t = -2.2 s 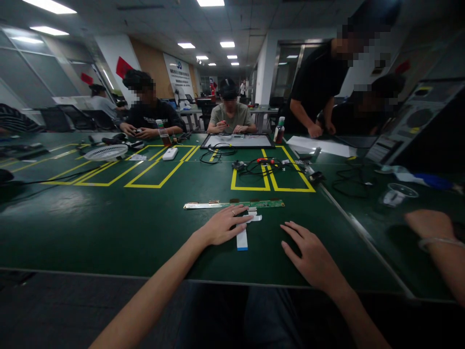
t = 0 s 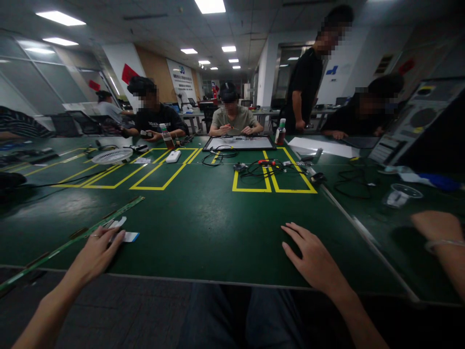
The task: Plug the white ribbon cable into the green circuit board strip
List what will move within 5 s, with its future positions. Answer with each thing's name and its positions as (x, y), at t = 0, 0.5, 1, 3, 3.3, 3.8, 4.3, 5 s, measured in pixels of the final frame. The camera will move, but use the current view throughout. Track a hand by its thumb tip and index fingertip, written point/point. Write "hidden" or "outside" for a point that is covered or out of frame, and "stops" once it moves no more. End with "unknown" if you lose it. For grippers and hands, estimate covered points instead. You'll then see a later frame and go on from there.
green circuit board strip: (90, 231) (90, 231) (90, 231) hidden (169, 211) (229, 206) (240, 210) (240, 209)
white ribbon cable: (123, 233) (129, 236) (207, 237) (245, 236) stops
right hand: (286, 243)/(282, 227) (285, 244)/(282, 227) (285, 243)/(281, 226) (286, 243)/(281, 227) (286, 243)/(282, 227) (286, 243)/(281, 227) (285, 242)/(280, 226) (255, 241)/(251, 224)

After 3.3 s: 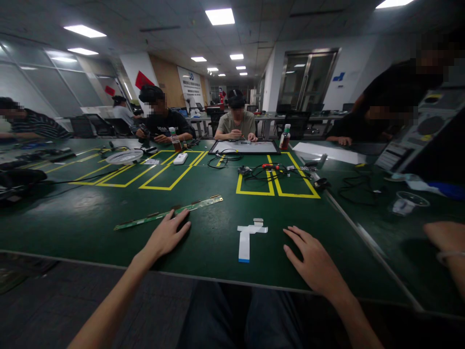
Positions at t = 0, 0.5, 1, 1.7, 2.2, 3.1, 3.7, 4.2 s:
green circuit board strip: (176, 210) (233, 207) (244, 212) stops
left hand: (189, 223)/(188, 211) (241, 222)/(245, 212) (245, 219)/(251, 214) (248, 228)/(255, 216) (249, 229)/(256, 217) stops
right hand: (287, 246)/(283, 230) (287, 246)/(283, 230) (286, 245)/(282, 228) (257, 242)/(254, 225) (256, 242)/(253, 225) (259, 242)/(256, 224) stops

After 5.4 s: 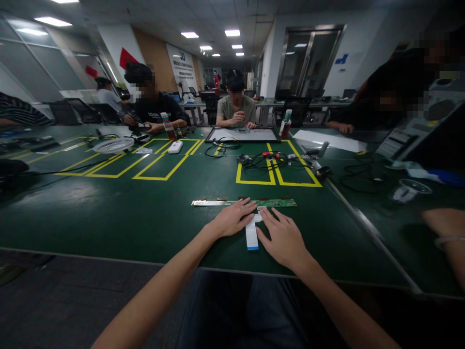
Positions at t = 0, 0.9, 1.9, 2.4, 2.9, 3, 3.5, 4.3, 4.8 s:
green circuit board strip: (244, 203) (244, 202) (172, 206) (134, 213) (96, 219) stops
white ribbon cable: (251, 229) (254, 228) (191, 216) (160, 217) (127, 218) (127, 218) (127, 219) (131, 223) (175, 223)
left hand: (255, 217)/(261, 207) (255, 220)/(265, 213) (189, 213)/(195, 202) unknown
right hand: (259, 228)/(260, 210) (283, 233)/(280, 219) (293, 235)/(290, 221) stops

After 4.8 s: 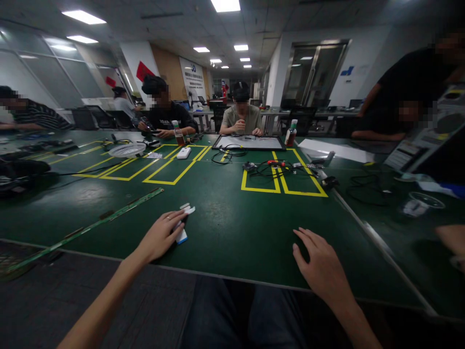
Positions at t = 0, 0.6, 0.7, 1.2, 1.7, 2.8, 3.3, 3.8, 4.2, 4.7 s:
green circuit board strip: (106, 220) (106, 220) (106, 220) (109, 218) hidden (246, 201) (248, 204) stops
white ribbon cable: (181, 227) (255, 225) (253, 226) (250, 225) (250, 225) (250, 225) (250, 226) (249, 228) stops
left hand: (184, 224)/(189, 213) (256, 231)/(267, 221) (253, 228)/(263, 217) (143, 212)/(132, 205) unknown
right hand: (295, 245)/(295, 231) (296, 245)/(294, 231) (296, 245)/(294, 231) (295, 245)/(294, 231) (296, 245)/(294, 231) (291, 243)/(286, 228) (263, 233)/(263, 216) stops

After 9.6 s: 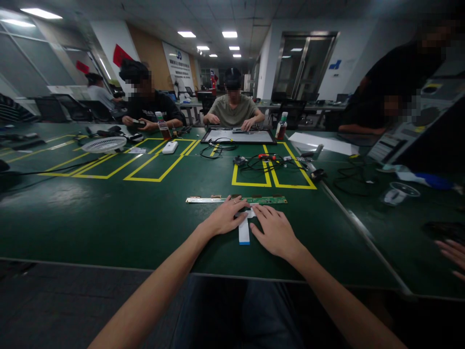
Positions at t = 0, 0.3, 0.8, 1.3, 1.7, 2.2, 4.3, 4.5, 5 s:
green circuit board strip: (236, 200) (236, 200) (235, 200) (211, 197) (130, 214) hidden (64, 227) stops
white ribbon cable: (244, 224) (244, 224) (245, 224) (225, 218) (155, 221) hidden (102, 231) (105, 231) (144, 218)
left hand: (247, 214)/(252, 207) (247, 217)/(256, 209) (247, 218)/(256, 212) (226, 211)/(233, 204) (153, 217)/(159, 206) unknown
right hand: (252, 223)/(251, 207) (252, 223)/(251, 208) (257, 219)/(255, 205) (283, 224)/(281, 213) stops

